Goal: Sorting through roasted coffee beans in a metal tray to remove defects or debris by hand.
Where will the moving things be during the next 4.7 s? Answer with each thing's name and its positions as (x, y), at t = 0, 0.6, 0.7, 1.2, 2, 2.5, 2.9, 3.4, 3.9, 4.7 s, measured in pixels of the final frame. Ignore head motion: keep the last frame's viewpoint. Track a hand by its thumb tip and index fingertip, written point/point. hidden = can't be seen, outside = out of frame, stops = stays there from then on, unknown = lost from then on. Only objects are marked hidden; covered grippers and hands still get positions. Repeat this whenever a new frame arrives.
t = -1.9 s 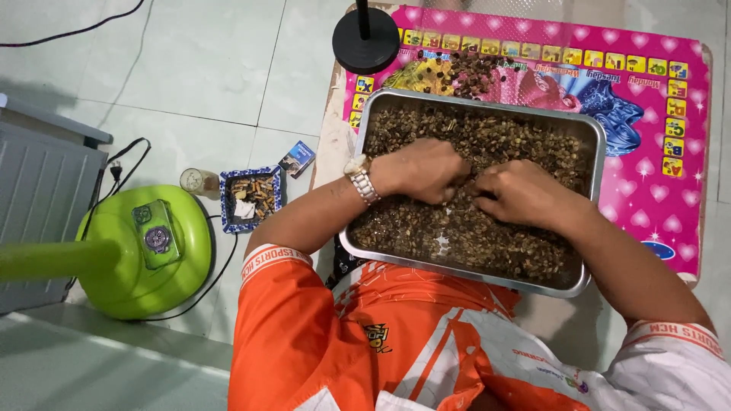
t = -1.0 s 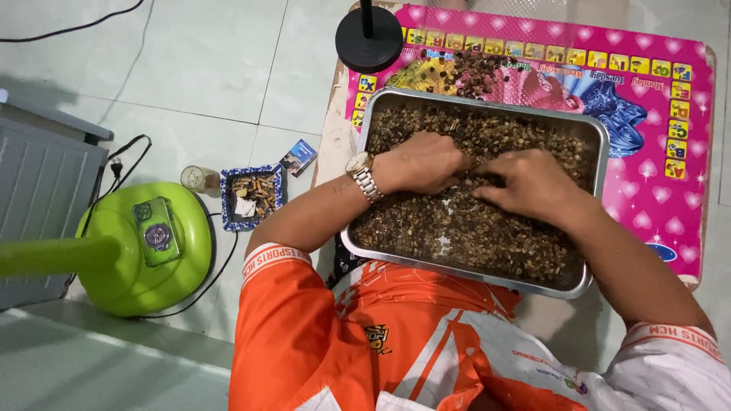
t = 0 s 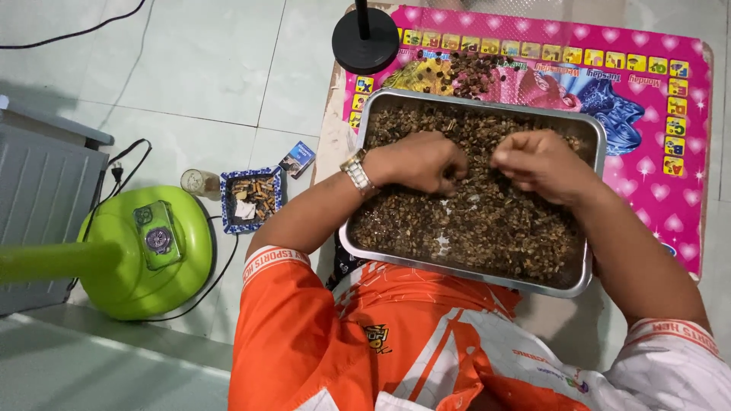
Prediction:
left hand: (450, 194)/(448, 184) (470, 148)/(460, 158) (458, 147)/(454, 161) (443, 190)/(441, 184) (451, 157)/(451, 142) (447, 162)/(445, 155) (447, 163)/(445, 157) (446, 162)/(445, 158) (458, 134)/(455, 145) (468, 160)/(445, 166)
right hand: (500, 155)/(500, 163) (480, 197)/(479, 186) (479, 194)/(479, 185) (490, 186)/(492, 181) (496, 152)/(495, 149) (495, 168)/(495, 161) (497, 168)/(497, 163) (497, 169)/(498, 163) (498, 167)/(495, 172) (493, 167)/(486, 177)

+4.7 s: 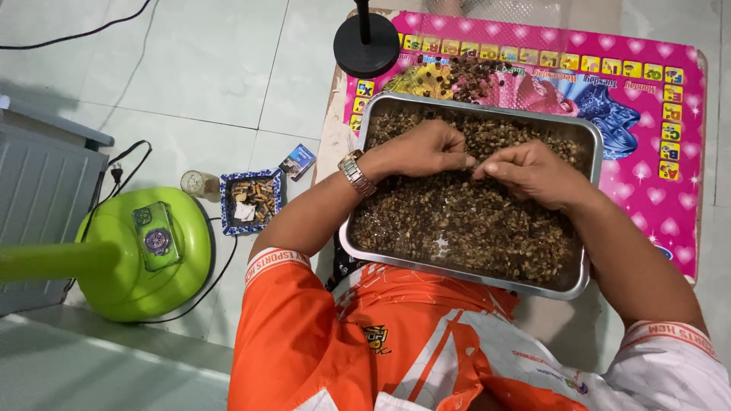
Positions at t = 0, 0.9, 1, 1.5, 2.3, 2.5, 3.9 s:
left hand: (466, 162)/(444, 168) (467, 163)/(444, 169) (466, 165)/(444, 170) (443, 188)/(438, 183) (445, 193)/(440, 190) (444, 204)/(440, 197) (444, 211)/(439, 197)
right hand: (491, 169)/(484, 178) (496, 162)/(476, 158) (495, 162)/(475, 159) (474, 195)/(471, 183) (483, 193)/(481, 188) (485, 191)/(484, 187) (487, 206)/(480, 195)

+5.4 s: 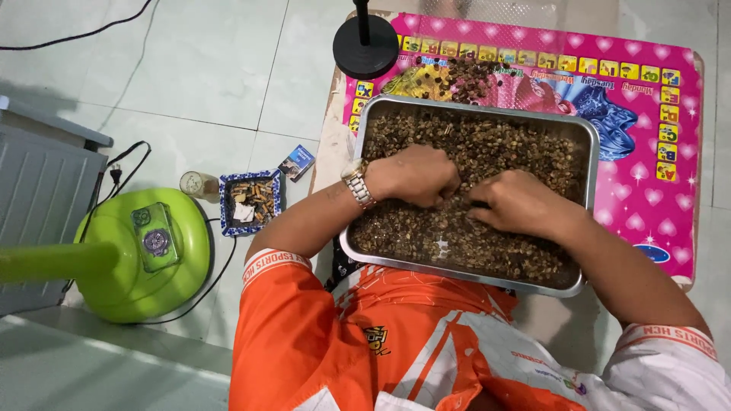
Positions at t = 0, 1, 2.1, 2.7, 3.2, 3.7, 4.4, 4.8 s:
left hand: (435, 200)/(435, 199) (465, 169)/(432, 174) (442, 187)/(443, 179) (454, 165)/(447, 164) (449, 151)/(451, 146) (442, 171)/(444, 167) (447, 155)/(449, 152) (442, 165)/(439, 160)
right hand: (476, 215)/(471, 205) (521, 45)/(535, 77) (475, 200)/(478, 178) (475, 168)/(475, 161) (474, 165)/(470, 150) (476, 161)/(480, 157) (471, 170)/(469, 157) (472, 181)/(473, 173)

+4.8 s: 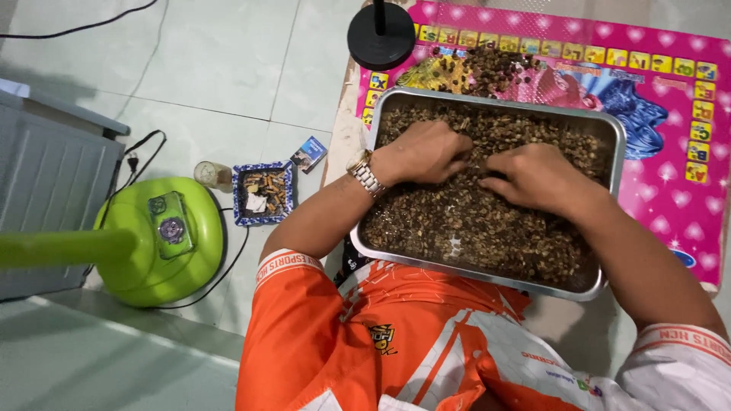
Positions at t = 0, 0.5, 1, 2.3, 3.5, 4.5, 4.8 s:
left hand: (458, 164)/(454, 160) (467, 177)/(469, 171) (467, 171)/(458, 168) (473, 169)/(461, 171) (470, 190)/(462, 174) (460, 167)/(461, 168) (460, 168)/(452, 167)
right hand: (489, 181)/(490, 173) (520, 153)/(512, 163) (496, 183)/(502, 179) (527, 153)/(526, 159) (490, 176)/(506, 185) (485, 198)/(482, 194) (509, 162)/(509, 173)

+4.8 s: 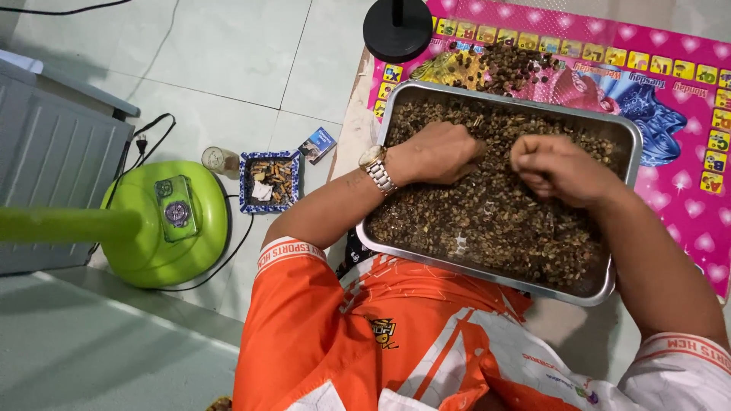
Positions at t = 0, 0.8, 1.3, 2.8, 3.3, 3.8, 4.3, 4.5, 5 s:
left hand: (469, 164)/(462, 163) (465, 159)/(462, 159) (482, 136)/(479, 142) (481, 164)/(466, 163) (465, 168)/(462, 167) (478, 168)/(475, 176) (467, 171)/(457, 176) (484, 160)/(476, 163) (482, 166)/(475, 169)
right hand: (520, 160)/(520, 171) (500, 181)/(500, 162) (506, 166)/(510, 164) (499, 181)/(501, 179) (497, 195)/(498, 192) (530, 156)/(526, 168) (506, 178)/(504, 175) (501, 186)/(497, 179) (508, 167)/(497, 165)

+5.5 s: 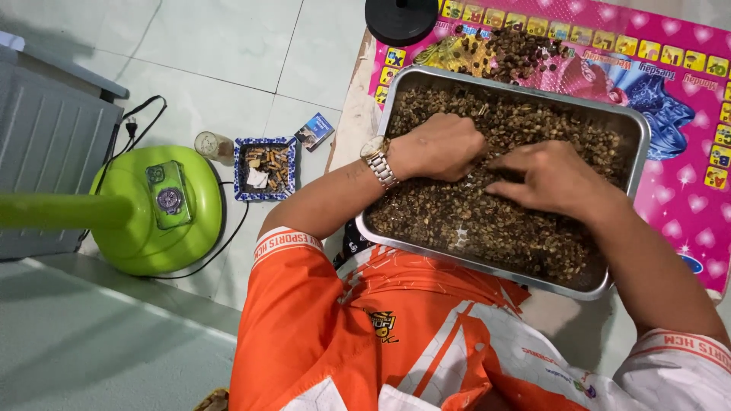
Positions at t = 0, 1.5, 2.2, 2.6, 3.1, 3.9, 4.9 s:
left hand: (462, 159)/(461, 157) (461, 173)/(469, 168) (486, 150)/(480, 156) (495, 128)/(472, 137) (470, 141)/(471, 142) (497, 121)/(470, 137) (487, 155)/(477, 162)
right hand: (497, 189)/(493, 168) (500, 189)/(496, 170) (508, 183)/(503, 179) (572, 135)/(552, 142) (512, 159)/(506, 144) (513, 147)/(524, 139) (508, 166)/(512, 163)

